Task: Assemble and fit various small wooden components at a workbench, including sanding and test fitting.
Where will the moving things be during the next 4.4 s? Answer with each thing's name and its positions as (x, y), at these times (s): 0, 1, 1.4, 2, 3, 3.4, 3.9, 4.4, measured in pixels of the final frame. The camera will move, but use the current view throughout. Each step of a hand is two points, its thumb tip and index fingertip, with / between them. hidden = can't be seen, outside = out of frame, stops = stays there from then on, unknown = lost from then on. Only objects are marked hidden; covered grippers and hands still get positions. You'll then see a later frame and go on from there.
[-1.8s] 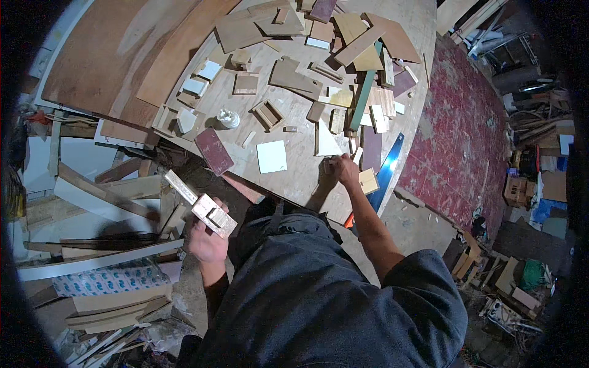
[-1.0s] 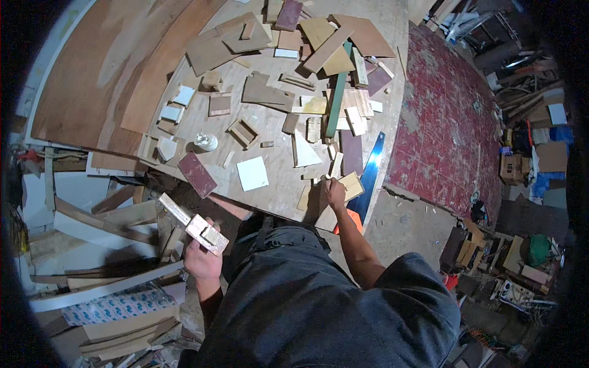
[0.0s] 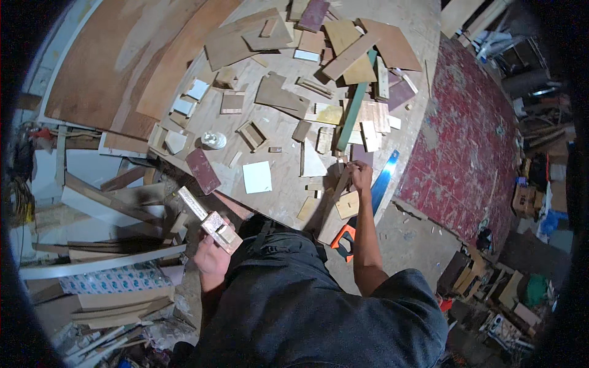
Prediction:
wooden block assembly with a plywood handle: (214, 223) (205, 228) (183, 231) (183, 239) (154, 203) (148, 236) (150, 247) (152, 248)
thin flat wooden strip: (260, 61) (260, 61) (260, 61) (260, 62) (173, 199) (162, 252) (173, 251) (172, 256)
left hand: (204, 239)/(211, 215) (198, 242)/(204, 220) (179, 244)/(183, 227) (176, 249)/(180, 236) (165, 214)/(146, 196) (161, 250)/(138, 219) (171, 256)/(139, 230) (173, 262)/(140, 230)
right hand: (351, 163)/(348, 165) (305, 144)/(306, 142) (274, 79)/(280, 81) (264, 71)/(270, 65) (215, 196)/(206, 183) (220, 234)/(193, 227) (236, 228)/(206, 224) (236, 234)/(209, 227)

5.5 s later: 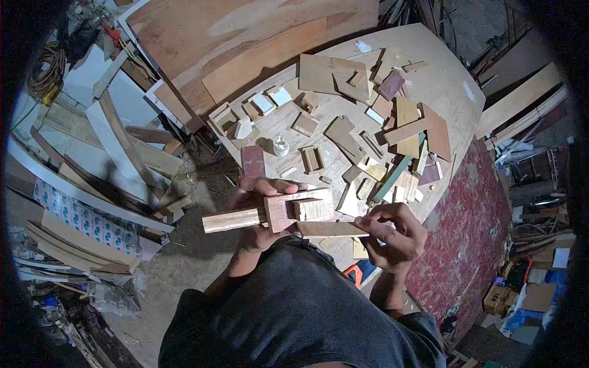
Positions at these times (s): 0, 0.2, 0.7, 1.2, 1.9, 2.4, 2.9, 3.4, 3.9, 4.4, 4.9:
wooden block assembly with a plywood handle: (274, 213) (273, 213) (274, 218) (273, 218) (273, 221) (277, 224) (280, 225) (285, 226) (289, 223) stops
thin flat wooden strip: (333, 229) (346, 226) (339, 232) (336, 234) (337, 234) (335, 239) (349, 238) (354, 229) stops
left hand: (296, 232)/(270, 191) (295, 238)/(269, 192) (295, 239)/(268, 195) (293, 239)/(267, 198) (280, 237)/(263, 203) (296, 244)/(268, 200) (310, 240)/(270, 199) (313, 243)/(277, 201) (314, 244)/(278, 201) (315, 238)/(282, 198) (318, 240)/(286, 201)
right hand: (360, 230)/(360, 217) (371, 230)/(372, 216) (366, 236)/(367, 222) (363, 239)/(364, 225) (365, 237)/(365, 226) (363, 238)/(363, 232) (373, 236)/(375, 230) (376, 236)/(378, 219) stops

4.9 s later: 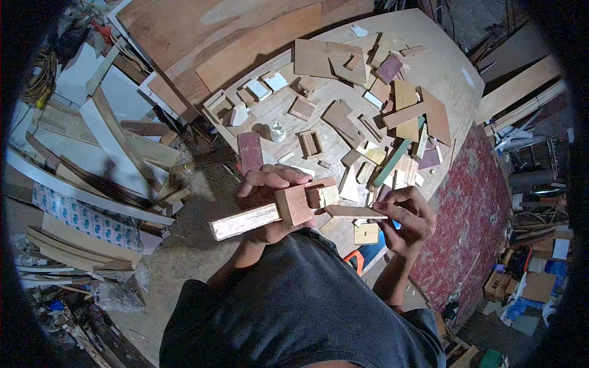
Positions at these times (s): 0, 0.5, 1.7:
wooden block assembly with a plywood handle: (289, 207) (292, 207) (292, 228)
thin flat wooden strip: (356, 213) (353, 217) (376, 219)
left hand: (317, 225)/(282, 184) (320, 224)/(285, 183) (283, 246)/(286, 208)
right hand: (376, 218)/(379, 200) (373, 221)/(376, 203) (400, 224)/(400, 209)

